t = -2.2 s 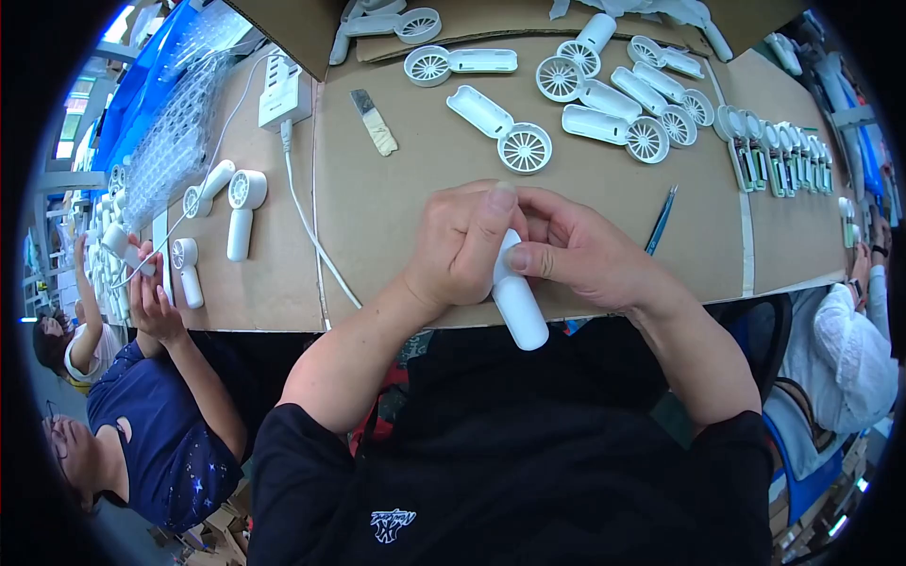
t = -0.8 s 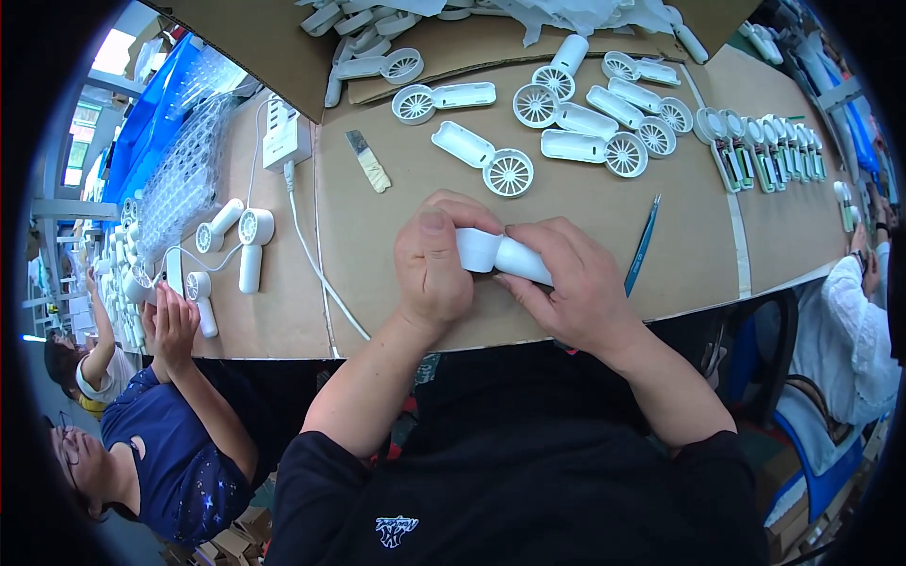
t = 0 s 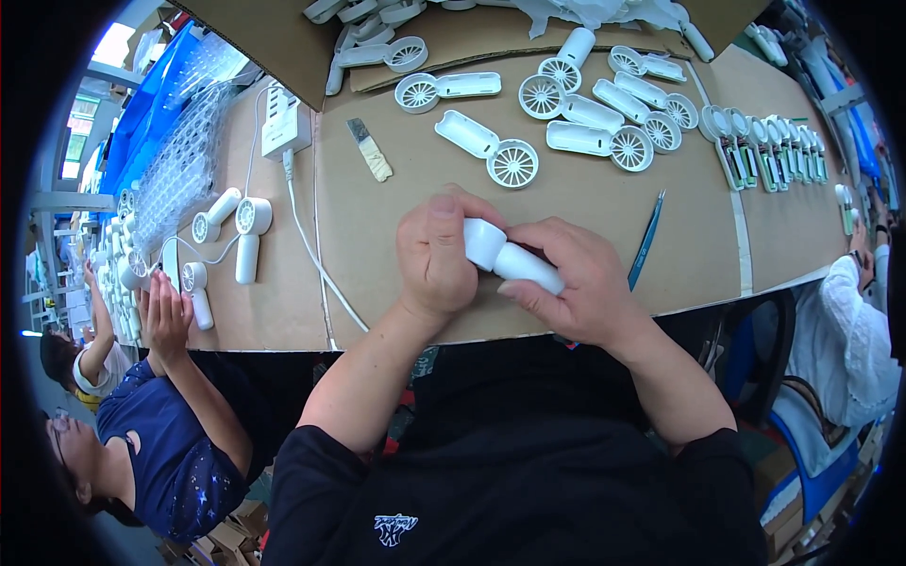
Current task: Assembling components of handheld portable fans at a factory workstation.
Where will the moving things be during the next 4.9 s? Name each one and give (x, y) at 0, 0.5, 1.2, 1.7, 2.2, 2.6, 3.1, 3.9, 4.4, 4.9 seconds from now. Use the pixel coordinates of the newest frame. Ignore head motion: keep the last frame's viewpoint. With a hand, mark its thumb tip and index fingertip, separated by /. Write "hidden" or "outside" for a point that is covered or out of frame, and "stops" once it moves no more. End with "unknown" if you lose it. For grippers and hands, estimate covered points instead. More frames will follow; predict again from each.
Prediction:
white handheld fan: (501, 255) (521, 222) (507, 252) (512, 244) (519, 258) (518, 256) (519, 251) (525, 251) (524, 239) (306, 250)
left hand: (444, 196)/(499, 227) (450, 184)/(501, 192) (468, 190)/(493, 214) (459, 199)/(505, 203) (479, 214)/(514, 216) (480, 213)/(515, 212) (469, 207)/(516, 206) (503, 203)/(530, 197) (506, 224)/(497, 185) (284, 220)/(282, 206)
right hand: (513, 281)/(512, 236) (532, 256)/(535, 214) (522, 280)/(519, 253) (533, 245)/(518, 265) (524, 258)/(517, 274) (525, 252)/(516, 268) (528, 249)/(519, 263) (546, 245)/(534, 256) (545, 258)/(532, 247) (549, 279)/(532, 259)

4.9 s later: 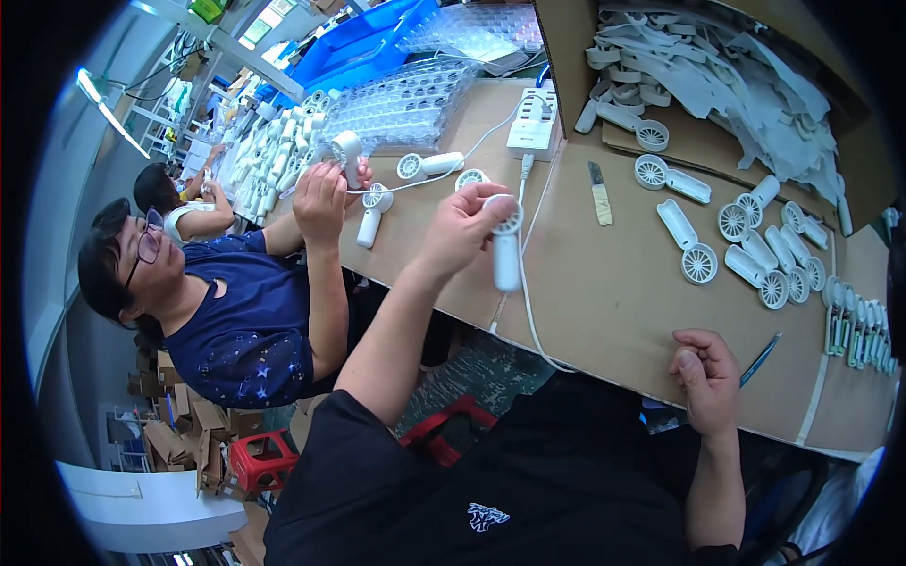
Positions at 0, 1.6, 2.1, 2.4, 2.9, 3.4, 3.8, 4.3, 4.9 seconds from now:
white handheld fan: (505, 239) (438, 189) stops
left hand: (504, 205)/(501, 193) (559, 363)/(562, 354) (581, 318)/(585, 296) (550, 339)/(547, 329) (371, 38)/(363, 59) (438, 319)/(426, 334) (470, 349)/(471, 356) (431, 449)/(415, 427) (442, 454)/(428, 428)
right hand: (679, 359)/(673, 339) (655, 336)/(653, 336) (652, 331)/(652, 333) (659, 340)/(659, 343) (677, 372)/(671, 374) (671, 369)/(670, 371) (684, 368)/(682, 369) (685, 357)/(681, 354) (695, 356)/(690, 351)

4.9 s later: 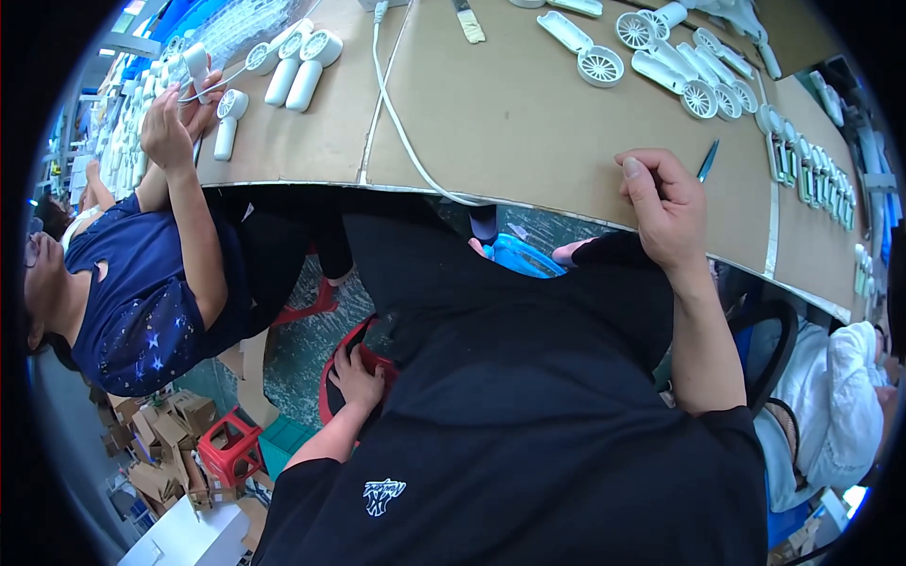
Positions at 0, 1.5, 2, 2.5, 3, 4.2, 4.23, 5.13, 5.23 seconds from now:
open fan body with battery and blades: (772, 141) (777, 150) (599, 163) (593, 166) (595, 164) stops
blue tweezers: (706, 161) (706, 161) (706, 161) (706, 161) (706, 161) (706, 161) (706, 161) (766, 154) (764, 141)
left hand: (379, 368)/(357, 345) (576, 139)/(582, 123) (578, 173)/(584, 131) (578, 177)/(584, 136) (579, 183)/(580, 141) (575, 176)/(580, 134) stops
right hand: (627, 171)/(619, 167) (775, 170)/(781, 161) (627, 185)/(627, 159) (629, 179)/(623, 166) (605, 171)/(601, 141) (679, 159)/(686, 132) (686, 152)/(694, 126) (732, 202)/(742, 166) (725, 193)/(722, 154)

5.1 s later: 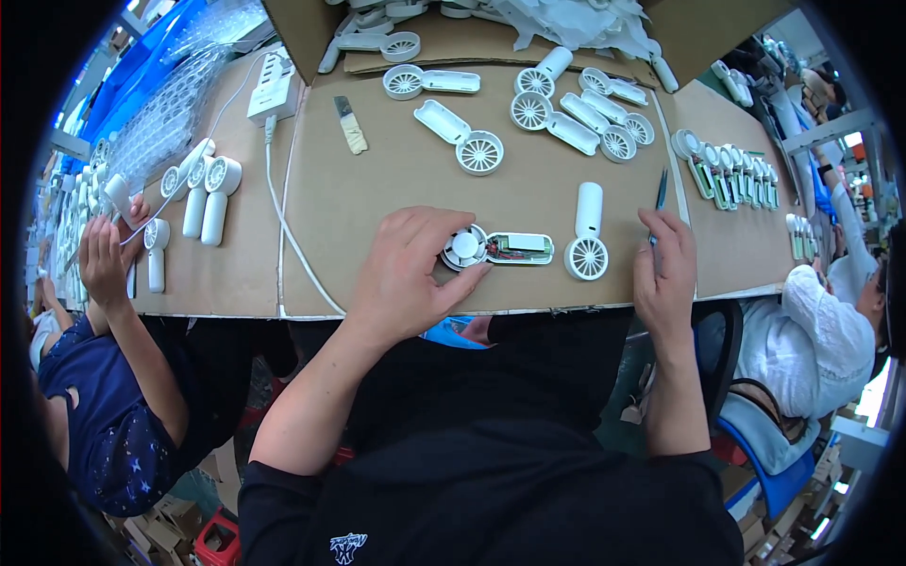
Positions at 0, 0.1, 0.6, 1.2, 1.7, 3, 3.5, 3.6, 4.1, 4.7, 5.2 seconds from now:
open fan body with battery and blades: (493, 248) (489, 248) (489, 246) (489, 253) (487, 254) (493, 256) (494, 256) (495, 259) (469, 252) (465, 261) (469, 267)
white fan cover shell with grille: (587, 233) (587, 233) (605, 230) (491, 246) (489, 247) (492, 249) (494, 249) (495, 252) (469, 248) (464, 258) (466, 270)
left hand: (476, 265)/(471, 224) (472, 265)/(466, 225) (472, 264)/(465, 223) (478, 274)/(471, 211) (469, 269)/(468, 219) (477, 277)/(472, 222) (479, 280)/(472, 225) (481, 281)/(475, 227) (447, 279)/(435, 220) (435, 289)/(432, 234) (445, 291)/(443, 238)
right hand: (637, 243)/(641, 205) (627, 238)/(617, 203) (626, 251)/(614, 220) (539, 262)/(524, 232) (533, 263)/(515, 235) (531, 256)/(515, 236) (531, 258)/(515, 238) (533, 260)/(517, 240) (512, 256)/(507, 240) (512, 266)/(504, 245) (513, 272)/(505, 251)

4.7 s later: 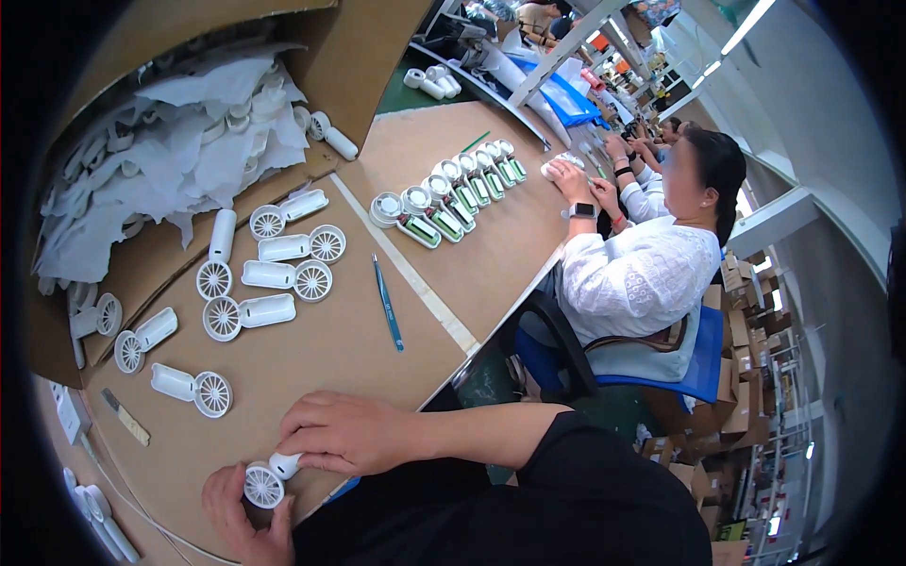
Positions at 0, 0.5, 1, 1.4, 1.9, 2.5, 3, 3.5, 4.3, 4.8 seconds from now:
open fan body with battery and blades: (278, 477) (283, 484) (285, 467) (289, 464) (278, 481) (284, 466) (290, 474) (274, 513) (277, 476) (279, 475)
white fan cover shell with grille: (276, 473) (282, 480) (283, 464) (285, 460) (275, 479) (280, 463) (284, 467) (271, 510) (274, 473) (276, 473)
blue tweezers: (386, 303) (386, 303) (386, 303) (386, 303) (386, 303) (386, 303) (386, 303) (386, 303) (377, 346) hidden
left hand: (279, 501)/(242, 471) (286, 502)/(249, 475) (298, 489)/(256, 462) (295, 482)/(254, 460) (290, 479)/(253, 458) (293, 486)/(258, 465) (298, 488)/(273, 468) (252, 518)/(246, 500) (284, 479)/(267, 469) (286, 481)/(267, 469)
right hand: (309, 462)/(290, 452) (313, 466)/(294, 457) (314, 447)/(294, 438) (307, 446)/(290, 436) (245, 477)/(273, 501) (299, 440)/(297, 435) (316, 460)/(297, 444) (297, 493)/(283, 482) (384, 397)/(372, 357) (390, 432)/(364, 394)

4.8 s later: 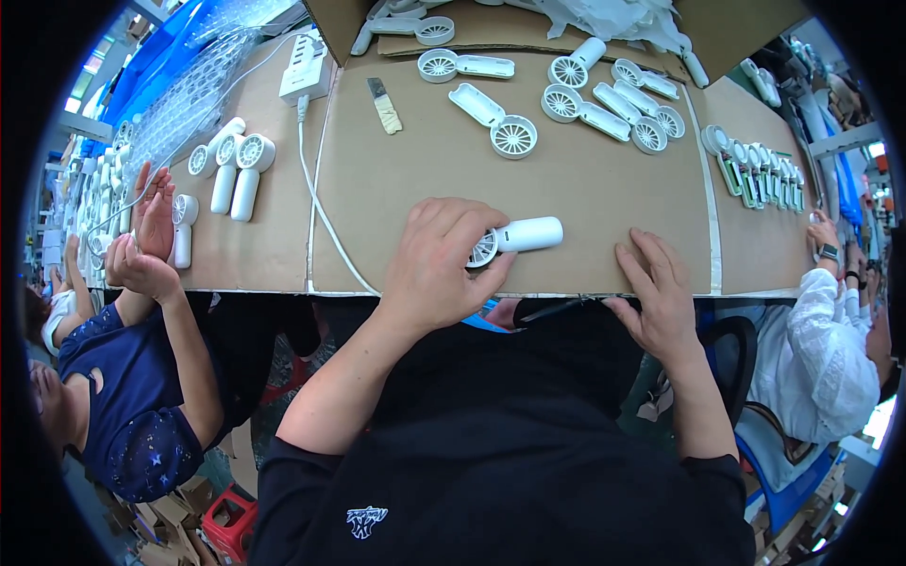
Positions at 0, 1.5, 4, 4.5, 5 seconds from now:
open fan body with battery and blades: (503, 242) (491, 207) (513, 222) stops
white fan cover shell with grille: (503, 238) (491, 201) (513, 217) stops
left hand: (500, 253)/(500, 226) (492, 218)/(480, 189) (510, 231)/(506, 208) stops
right hand: (609, 298)/(622, 247) (604, 275)/(618, 232) unknown

